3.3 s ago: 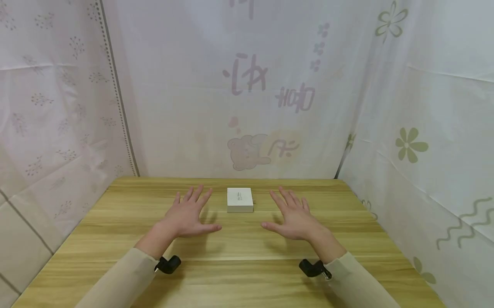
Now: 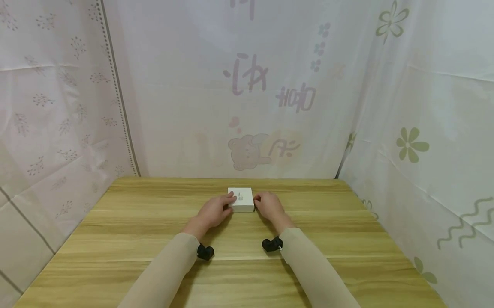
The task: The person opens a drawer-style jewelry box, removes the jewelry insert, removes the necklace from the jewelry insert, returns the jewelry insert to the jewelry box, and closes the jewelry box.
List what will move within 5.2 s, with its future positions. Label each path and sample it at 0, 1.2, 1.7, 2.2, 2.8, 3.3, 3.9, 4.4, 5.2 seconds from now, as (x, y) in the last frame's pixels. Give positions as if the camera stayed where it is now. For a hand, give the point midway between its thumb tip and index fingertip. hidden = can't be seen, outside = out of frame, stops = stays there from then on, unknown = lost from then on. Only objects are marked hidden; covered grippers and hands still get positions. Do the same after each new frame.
right hand: (262, 202) (265, 202) (267, 202) (268, 202) (270, 202) (271, 202) (273, 202) (275, 202) (278, 203)

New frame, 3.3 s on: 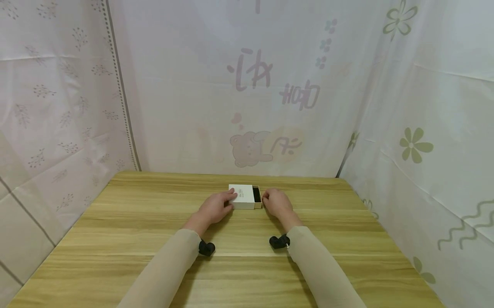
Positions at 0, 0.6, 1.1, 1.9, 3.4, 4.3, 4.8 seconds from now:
right hand: (272, 200) (274, 200) (276, 200) (279, 200) (283, 200) stops

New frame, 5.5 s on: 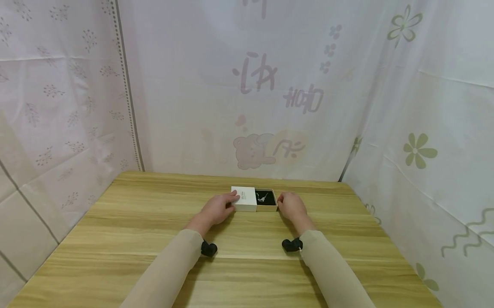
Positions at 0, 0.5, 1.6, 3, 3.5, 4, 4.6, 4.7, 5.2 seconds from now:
black square jewelry insert: (266, 198) (266, 198) (264, 198) (264, 196) (266, 195) (265, 195) (266, 194) (267, 194) (269, 186)
silver pendant necklace: (262, 198) (262, 198) (262, 198) (263, 197) (263, 196) (262, 197) (263, 196) (265, 196) (267, 186)
right hand: (287, 203) (288, 195) (279, 197) (279, 192) (279, 187) (280, 193) (282, 192) (283, 191) (287, 185)

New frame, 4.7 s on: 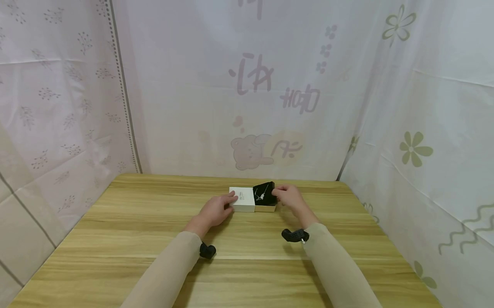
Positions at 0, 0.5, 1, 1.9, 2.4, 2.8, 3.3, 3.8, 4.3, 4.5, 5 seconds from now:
black square jewelry insert: (265, 194) (267, 186) (268, 180) (264, 171) (258, 169) (254, 171) (252, 172) (248, 173) stops
silver pendant necklace: (262, 196) (265, 187) (265, 181) (263, 173) (257, 173) (253, 175) (250, 177) (248, 178) stops
left hand: (244, 202) (244, 203) (244, 203) (244, 204) (244, 203) (241, 197) (240, 185) (237, 171) (250, 178) (254, 180) (255, 182)
right hand: (281, 191) (285, 185) (286, 180) (284, 170) (278, 169) (275, 171) (273, 173) (270, 174) stops

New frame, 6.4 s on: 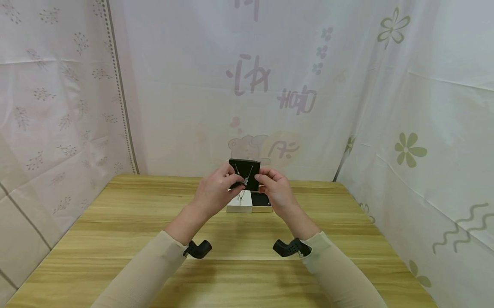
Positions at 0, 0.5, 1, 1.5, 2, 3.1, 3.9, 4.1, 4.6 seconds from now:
black square jewelry insert: (245, 175) (245, 175) (245, 174) (246, 176) (249, 180) (247, 184) (247, 187) stops
silver pendant necklace: (245, 181) (246, 181) (246, 182) (248, 182) (249, 180) (246, 168) (247, 159) (244, 156) (238, 152)
left hand: (251, 186) (253, 186) (253, 185) (253, 186) (254, 183) (254, 169) (252, 158) (249, 153) (241, 144)
right hand: (265, 176) (264, 176) (263, 177) (263, 178) (264, 179) (267, 183) (267, 186) stops

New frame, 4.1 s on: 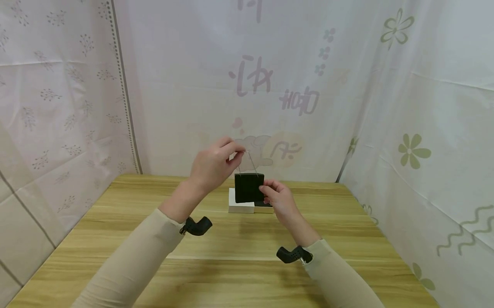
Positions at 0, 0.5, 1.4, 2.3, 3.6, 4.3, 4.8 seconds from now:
silver pendant necklace: (246, 157) (240, 152) (234, 147) (218, 139) (213, 155) (205, 162) (192, 173)
left hand: (251, 153) (244, 145) (233, 134) (224, 130) (218, 134) (208, 143) (199, 149)

